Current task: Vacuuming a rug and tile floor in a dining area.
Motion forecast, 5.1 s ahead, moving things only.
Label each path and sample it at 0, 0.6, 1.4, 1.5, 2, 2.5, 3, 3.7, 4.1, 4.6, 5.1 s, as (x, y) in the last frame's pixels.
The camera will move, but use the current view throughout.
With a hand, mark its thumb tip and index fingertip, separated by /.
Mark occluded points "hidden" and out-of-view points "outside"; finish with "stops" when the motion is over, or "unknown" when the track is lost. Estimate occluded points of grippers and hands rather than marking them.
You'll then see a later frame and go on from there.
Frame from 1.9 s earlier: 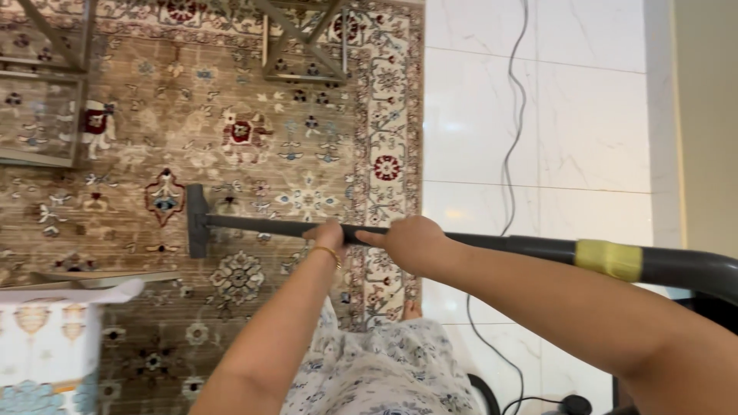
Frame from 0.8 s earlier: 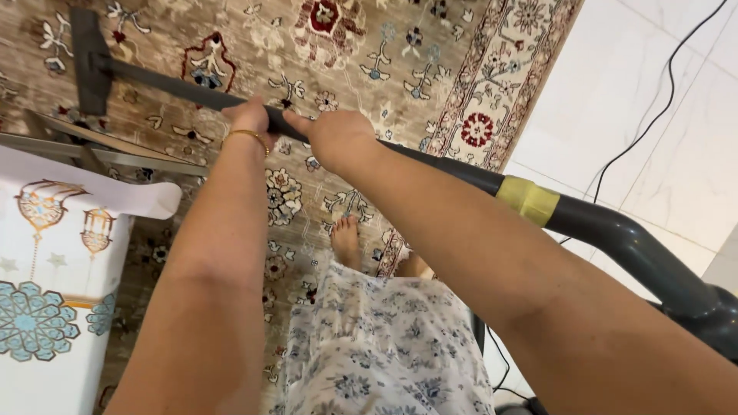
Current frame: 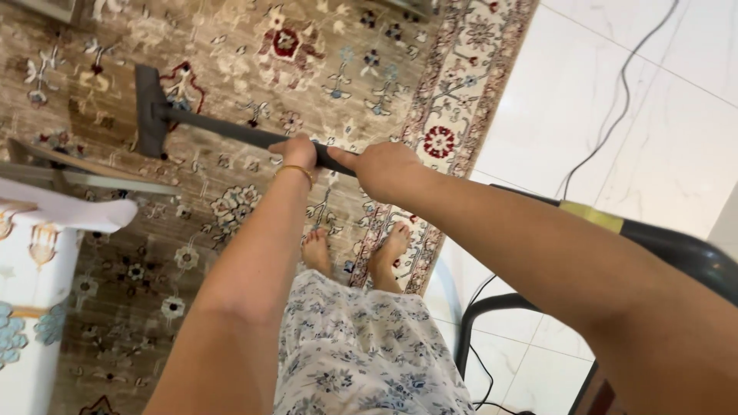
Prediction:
gray vacuum wand with floor nozzle and yellow tape: (327, 158) (420, 174) (552, 183) (524, 165) (346, 94) (315, 70) (334, 109) (502, 126) (520, 111) (352, 32) (285, 11)
left hand: (299, 135)/(268, 153) (386, 154)/(358, 165) (506, 159)/(456, 173) (478, 143)/(430, 158) (325, 79)/(297, 94) (301, 64)/(279, 83) (319, 96)/(288, 107) (448, 96)/(400, 103) (460, 74)/(411, 80) (341, 11)/(298, 25) outside/(257, 11)
right hand: (370, 172)/(329, 149) (494, 193)/(444, 168) (679, 209)/(600, 173) (642, 192)/(569, 157) (397, 99)/(358, 75) (356, 66)/(315, 40) (357, 106)/(331, 72) (562, 119)/(513, 83) (592, 111)/(537, 71) (379, 28)/outside (294, 2)/outside

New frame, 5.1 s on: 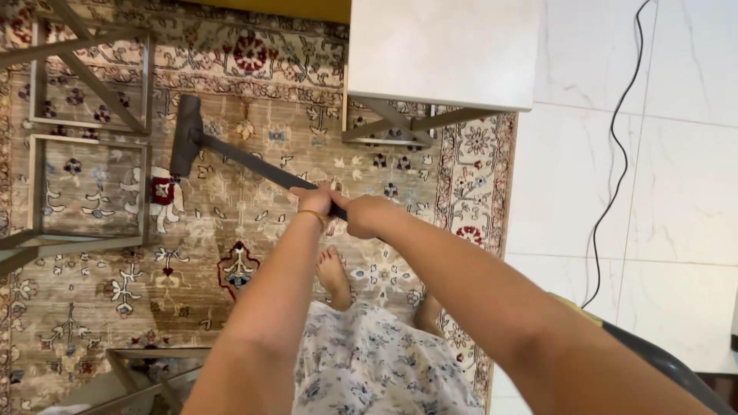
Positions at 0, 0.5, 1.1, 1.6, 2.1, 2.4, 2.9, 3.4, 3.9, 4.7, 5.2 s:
gray vacuum wand with floor nozzle and yellow tape: (337, 209) (404, 237) (388, 200) (322, 139) (352, 179) (371, 189) (416, 240) (472, 261) (523, 306) (313, 295) (175, 309)
left hand: (329, 183)/(303, 194) (389, 209)/(352, 217) (371, 174)/(330, 174) (319, 112)/(310, 117) (344, 152)/(310, 144) (363, 162)/(328, 157) (406, 210)/(368, 204) (455, 232)/(416, 229) (494, 269)/(452, 271) (296, 270)/(276, 292) (163, 284)/(155, 298)
right hand: (358, 227)/(328, 189) (428, 257)/(398, 215) (401, 220)/(376, 173) (325, 164)/(320, 112) (352, 199)/(350, 153) (382, 215)/(374, 165) (445, 278)/(421, 219) (514, 304)/(481, 251) (584, 354)/(535, 299) (360, 321)/(313, 303) (198, 329)/(156, 315)

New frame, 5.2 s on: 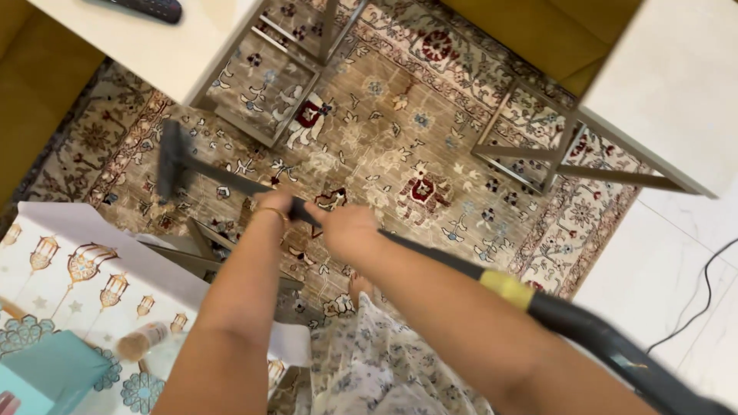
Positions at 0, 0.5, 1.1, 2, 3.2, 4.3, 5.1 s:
gray vacuum wand with floor nozzle and yellow tape: (300, 210) (252, 178) (276, 199) (350, 235) (481, 343) outside outside
left hand: (285, 185)/(266, 194) (245, 159)/(251, 166) (270, 185)/(266, 188) (336, 207)/(322, 217) (455, 298)/(418, 295) (520, 376)/(479, 363) outside
right hand: (340, 233)/(308, 204) (283, 201)/(255, 171) (306, 218)/(275, 190) (385, 262)/(361, 237) (546, 410)/(515, 368) outside outside

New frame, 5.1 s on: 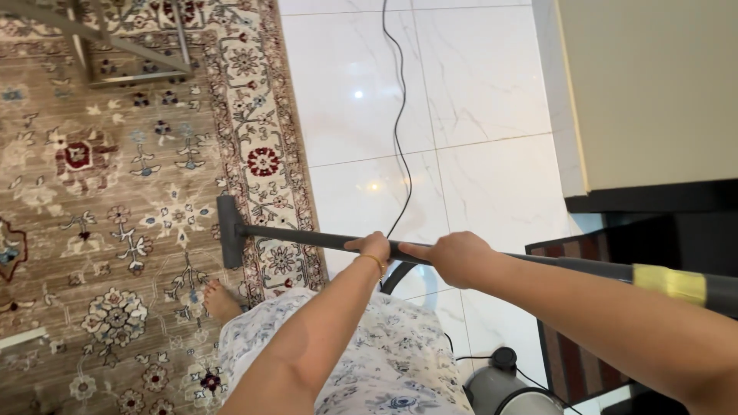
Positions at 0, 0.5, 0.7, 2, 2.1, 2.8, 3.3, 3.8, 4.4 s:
gray vacuum wand with floor nozzle and yellow tape: (397, 250) (402, 251) (398, 259) (487, 252) (496, 254) (559, 258) (568, 249) (526, 226) (522, 226)
left hand: (377, 237)/(347, 250) (383, 238)/(353, 251) (382, 240)/(358, 251) (455, 241)/(421, 249) (466, 242)/(431, 249) (512, 245)/(471, 255) (529, 232)/(487, 237) (492, 212)/(456, 221) (490, 213)/(480, 219)
right hand: (452, 261)/(401, 244) (455, 262)/(411, 244) (453, 263)/(411, 248) (556, 262)/(507, 242) (572, 264)/(519, 244) (635, 268)/(586, 244) (647, 262)/(594, 239) (605, 234)/(549, 216) (603, 238)/(552, 217)

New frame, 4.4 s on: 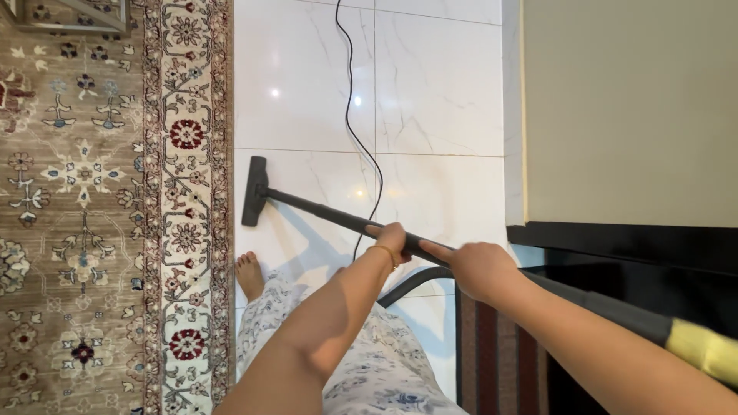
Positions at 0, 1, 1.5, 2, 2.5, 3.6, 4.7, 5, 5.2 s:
gray vacuum wand with floor nozzle and yellow tape: (414, 244) (385, 201) (399, 232) (330, 314) (232, 352) outside outside outside outside
left hand: (398, 227)/(394, 234) (416, 204)/(402, 188) (402, 233)/(395, 207) (326, 311)/(330, 284) (217, 356)/(227, 332) outside outside outside outside
right hand: (466, 267)/(421, 236) (462, 233)/(416, 203) (457, 263)/(404, 230) (384, 369)/(332, 323) (262, 375)/(235, 352) outside outside outside outside

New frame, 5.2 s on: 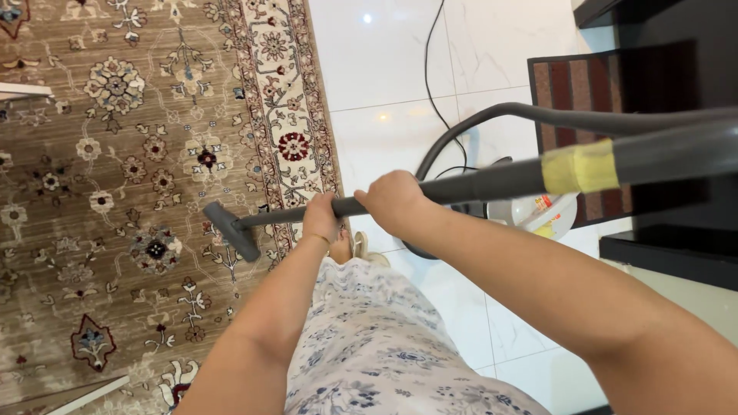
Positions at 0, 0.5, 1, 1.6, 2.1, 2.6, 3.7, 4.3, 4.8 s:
gray vacuum wand with floor nozzle and yellow tape: (347, 205) (432, 190) (488, 190) (530, 179) (526, 150) (532, 134) (522, 34) (519, 84) (550, 128)
gray and white vacuum canister: (533, 210) (533, 210) (533, 210) (533, 210) (533, 210) (533, 210) (533, 210) (533, 210) (513, 203)
left hand: (339, 218)/(336, 201) (417, 205)/(415, 184) (462, 202)/(462, 183) (494, 191)/(497, 171) (483, 151)/(467, 134) (506, 117)/(510, 123) (513, 30)/(508, 41) (505, 39)/(472, 47) (539, 88)/(501, 81)
right hand: (383, 208)/(370, 197) (481, 189)/(449, 177) (555, 190)/(515, 181) (609, 181)/(568, 171) (601, 153)/(569, 142) (577, 149)/(567, 133) (548, 12)/(552, 9) (543, 144)/(533, 146) (544, 196)/(534, 196)

